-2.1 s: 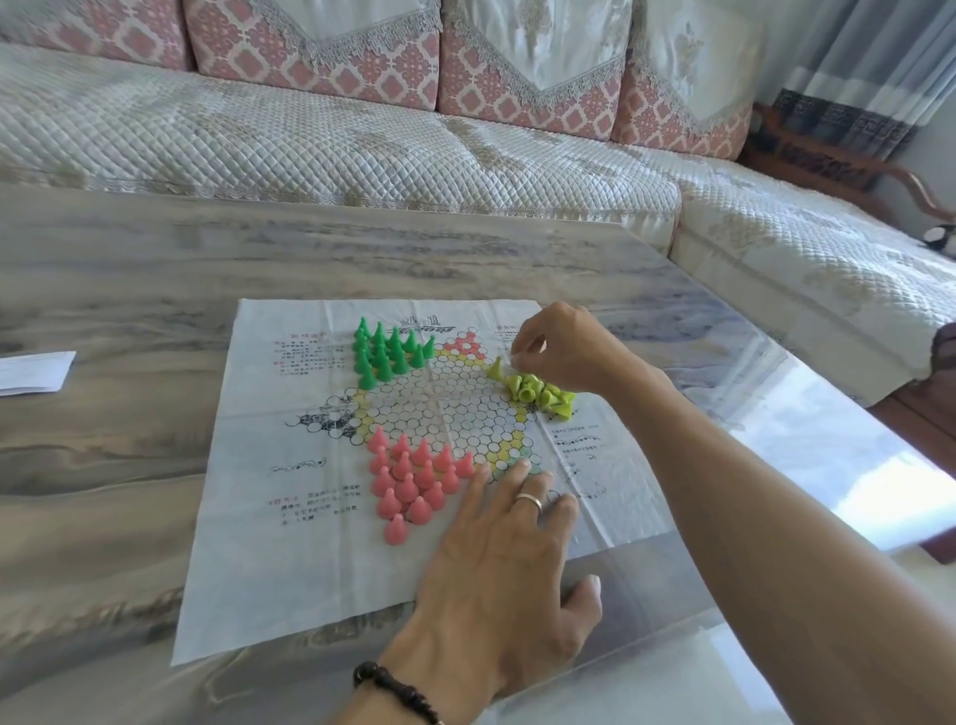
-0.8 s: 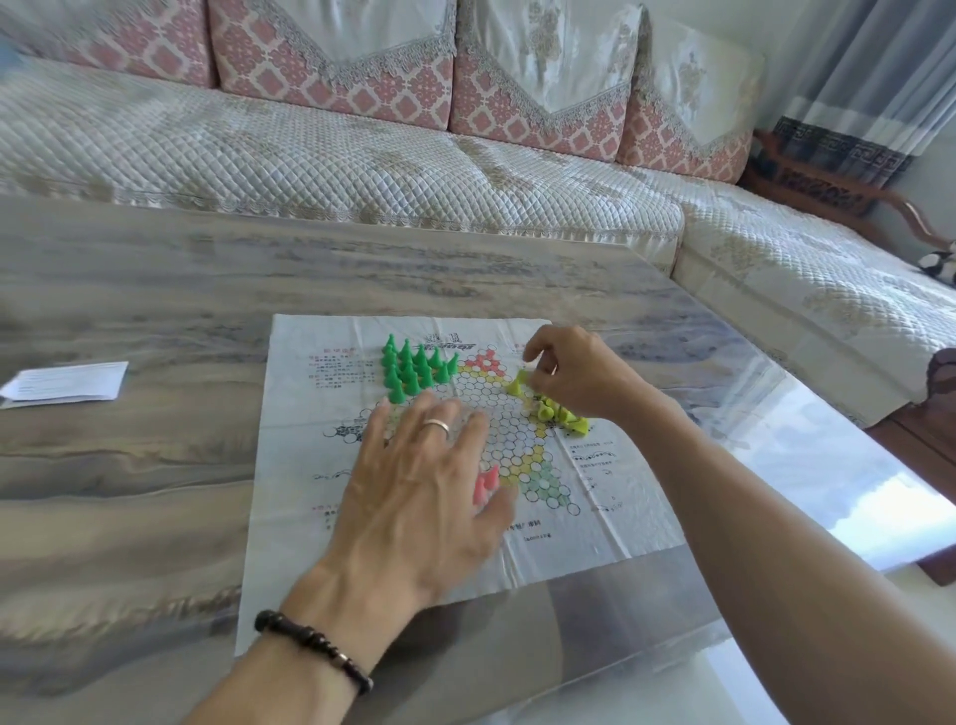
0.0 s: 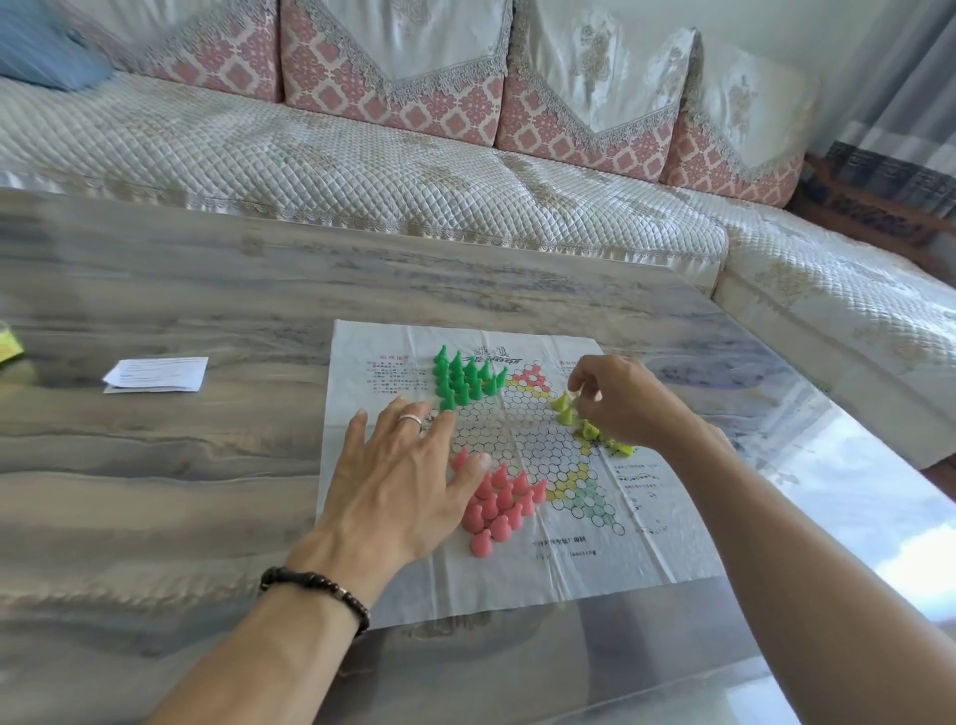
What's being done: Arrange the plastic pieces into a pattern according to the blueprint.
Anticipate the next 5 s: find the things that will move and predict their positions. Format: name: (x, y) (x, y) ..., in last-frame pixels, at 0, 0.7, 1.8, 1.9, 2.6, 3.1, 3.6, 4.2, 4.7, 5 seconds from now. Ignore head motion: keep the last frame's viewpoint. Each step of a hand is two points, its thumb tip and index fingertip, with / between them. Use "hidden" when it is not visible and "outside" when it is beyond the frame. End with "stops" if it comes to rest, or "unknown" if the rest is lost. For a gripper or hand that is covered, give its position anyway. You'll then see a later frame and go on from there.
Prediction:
yellow plastic cone piece: hidden hidden hidden hidden hidden hidden (626, 447) (606, 443) (588, 440) (579, 440)
left hand: (484, 449)/(451, 403) (577, 474)/(524, 445) (589, 474)/(524, 455) (590, 475)/(523, 459) (586, 477)/(525, 451) (584, 477)/(524, 453) (586, 478)/(524, 454) (582, 477)/(523, 463) (583, 475)/(524, 459) (583, 475)/(525, 452)
right hand: (585, 394)/(571, 391) (601, 432)/(589, 435) (569, 424)/(567, 421) (577, 420)/(572, 415) (608, 428)/(612, 429) (624, 459)/(623, 441) (627, 445)/(615, 430) (634, 440)/(607, 431) (598, 431)/(588, 426) (580, 435)/(577, 429)

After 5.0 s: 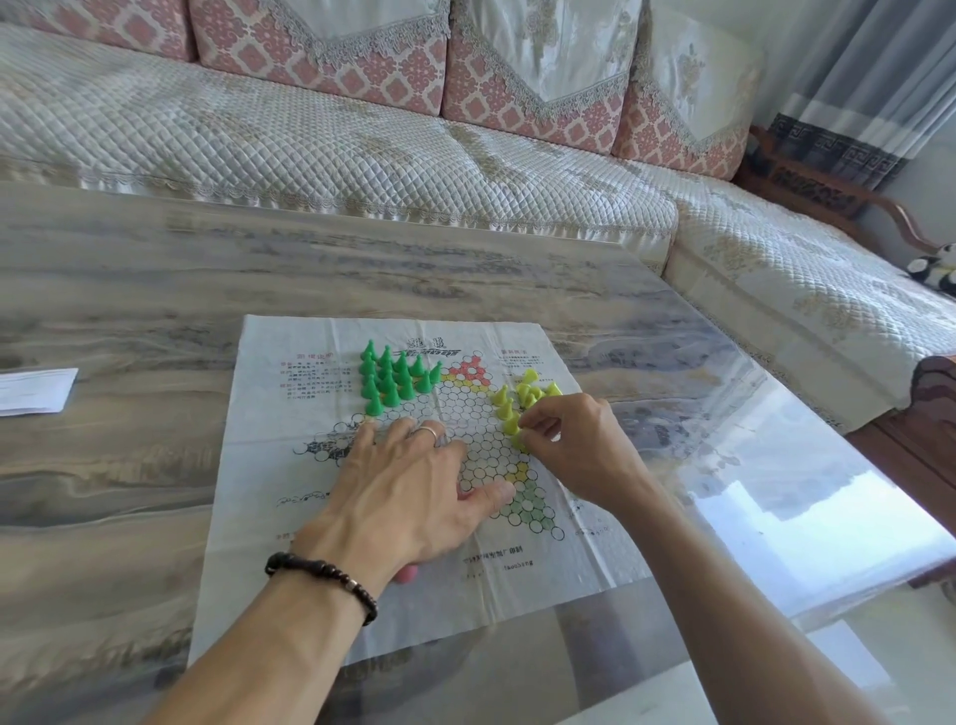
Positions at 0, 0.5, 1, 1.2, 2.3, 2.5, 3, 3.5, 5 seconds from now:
yellow plastic cone piece: (588, 487) (597, 482) (557, 438) (538, 452) (523, 458) stops
left hand: (516, 484)/(461, 454) (513, 482)/(454, 473) (518, 483)/(455, 466) (518, 484)/(458, 459) (514, 464)/(455, 462) (514, 466)/(459, 447) (511, 463)/(456, 453) (514, 465)/(458, 450) (516, 472)/(458, 448)
right hand: (520, 433)/(517, 426) (579, 453)/(606, 467) (555, 432)/(549, 430) (538, 444)/(536, 443) (549, 413)/(540, 407) (559, 407)/(547, 399) (530, 375)/(519, 369) (536, 398)/(520, 400) (539, 392)/(536, 393)

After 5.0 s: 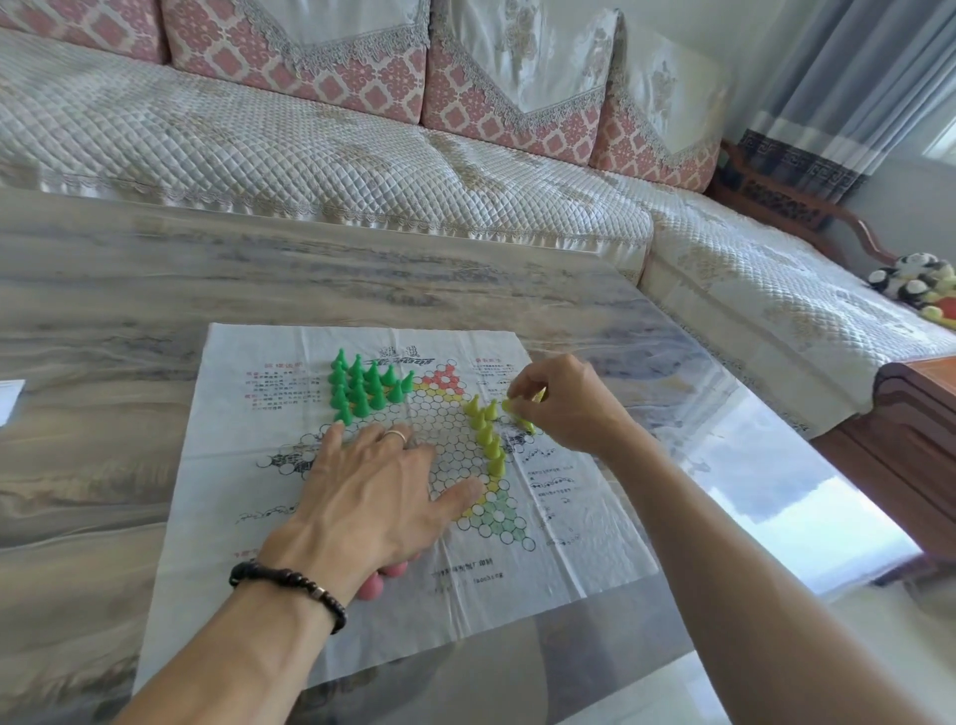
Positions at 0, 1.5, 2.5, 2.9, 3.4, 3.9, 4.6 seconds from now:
yellow plastic cone piece: (509, 405) (494, 426) stops
yellow plastic cone piece: hidden (538, 412) (503, 439) stops
yellow plastic cone piece: hidden hidden hidden (527, 394) (526, 398) (509, 457) (508, 456)
right hand: (512, 401)/(509, 402) (523, 409)/(516, 410) (509, 440)/(505, 441) (522, 393)/(521, 382) (534, 399)/(524, 393) (514, 453)/(512, 453) (534, 428)/(529, 435)

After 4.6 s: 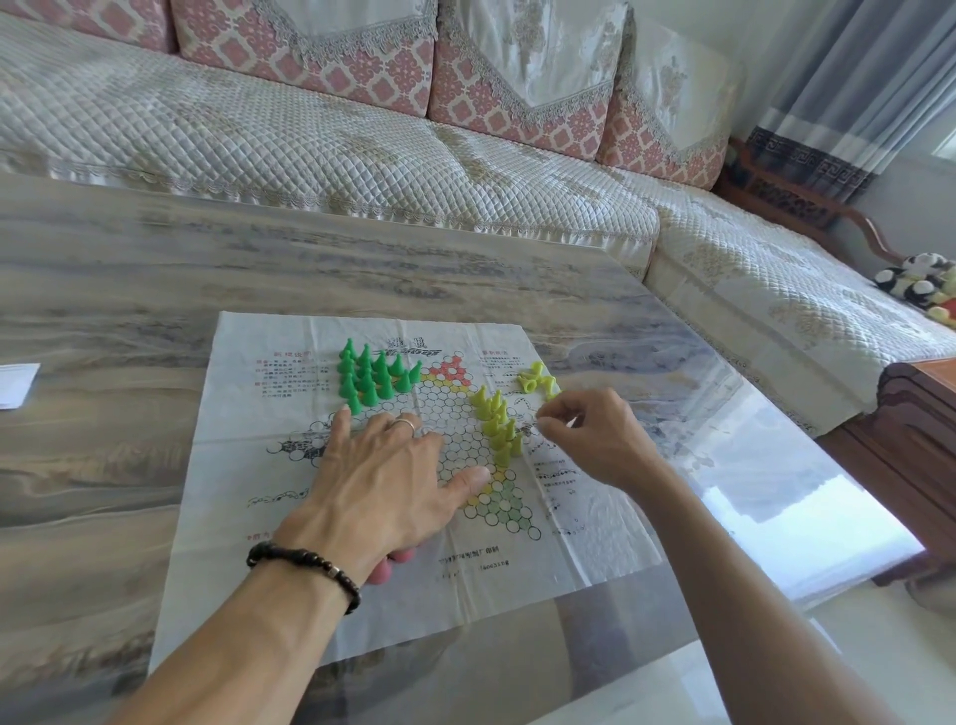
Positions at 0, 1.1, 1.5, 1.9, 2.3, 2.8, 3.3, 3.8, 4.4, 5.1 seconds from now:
yellow plastic cone piece: hidden hidden (520, 373) (528, 369) (526, 389) (523, 417) stops
yellow plastic cone piece: hidden hidden hidden hidden hidden hidden hidden (560, 400) (574, 409) (526, 439)
left hand: (489, 467)/(437, 446) (489, 463)/(436, 450) (487, 465)/(433, 456) (488, 466)/(433, 458) (490, 465)/(435, 458) (490, 468)/(436, 452) (488, 467)/(437, 448) (487, 466)/(434, 460) (487, 467)/(432, 467) (487, 465)/(433, 458)
right hand: (540, 420)/(535, 426) (518, 397)/(513, 392) (537, 382)/(519, 374) (526, 371)/(520, 359) (549, 351)/(525, 350) (534, 406)/(526, 399) (534, 414)/(528, 393) (550, 405)/(549, 391) (582, 413)/(566, 403) (524, 436)/(525, 427)

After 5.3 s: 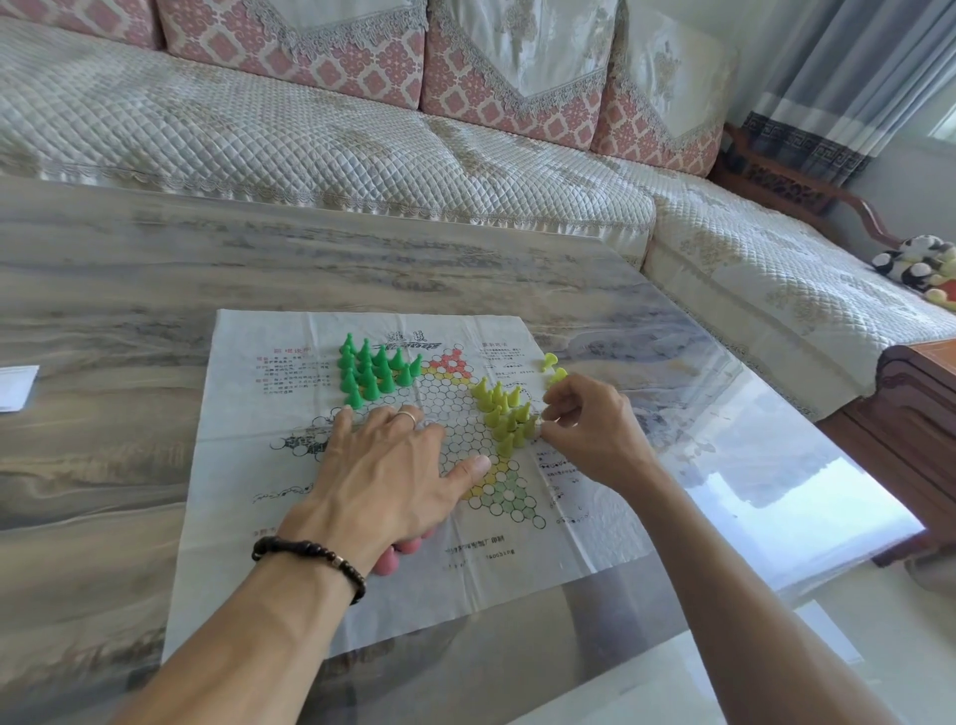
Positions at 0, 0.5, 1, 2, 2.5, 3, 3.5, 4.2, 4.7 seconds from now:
yellow plastic cone piece: (559, 375) (566, 389) (547, 386) (531, 402) stops
yellow plastic cone piece: hidden (551, 371) (551, 371) (551, 371) (565, 381) (559, 396) (539, 417) stops
yellow plastic cone piece: (548, 362) (548, 362) (548, 362) (548, 362) (548, 362) (548, 362) (548, 362) (549, 370) (549, 407)
left hand: (490, 456)/(434, 454) (487, 457)/(435, 452) (487, 456)/(435, 452) (487, 454)/(436, 454) (488, 454)/(437, 468) (486, 456)/(433, 465) (487, 456)/(434, 471) (489, 443)/(435, 474) (492, 451)/(439, 464)
right hand: (545, 423)/(543, 404) (560, 388)/(559, 383) (548, 385)/(546, 392) (574, 380)/(551, 356) (581, 383)/(575, 396) (554, 401)/(557, 406) (544, 415)/(540, 411) (558, 371)/(541, 366) (553, 398)/(552, 399)

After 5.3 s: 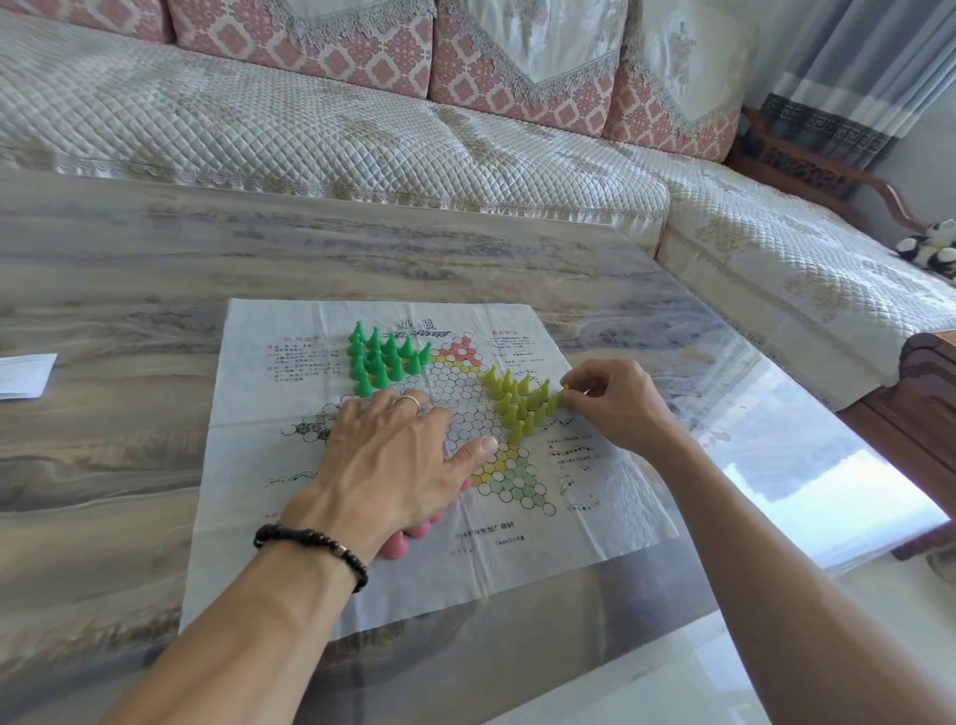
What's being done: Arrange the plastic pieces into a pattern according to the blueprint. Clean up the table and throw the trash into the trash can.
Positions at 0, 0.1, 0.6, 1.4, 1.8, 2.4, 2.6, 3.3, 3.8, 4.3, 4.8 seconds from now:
folded white paper slip: (24, 375) (24, 375) (24, 375) (24, 375) outside outside outside outside outside hidden hidden
left hand: (500, 436)/(447, 450) (497, 439)/(445, 448) (419, 467)/(379, 400) outside outside outside outside outside outside outside outside
right hand: (559, 394)/(561, 388) (572, 390)/(567, 374) (468, 401)/(483, 337) outside outside outside outside outside outside outside outside

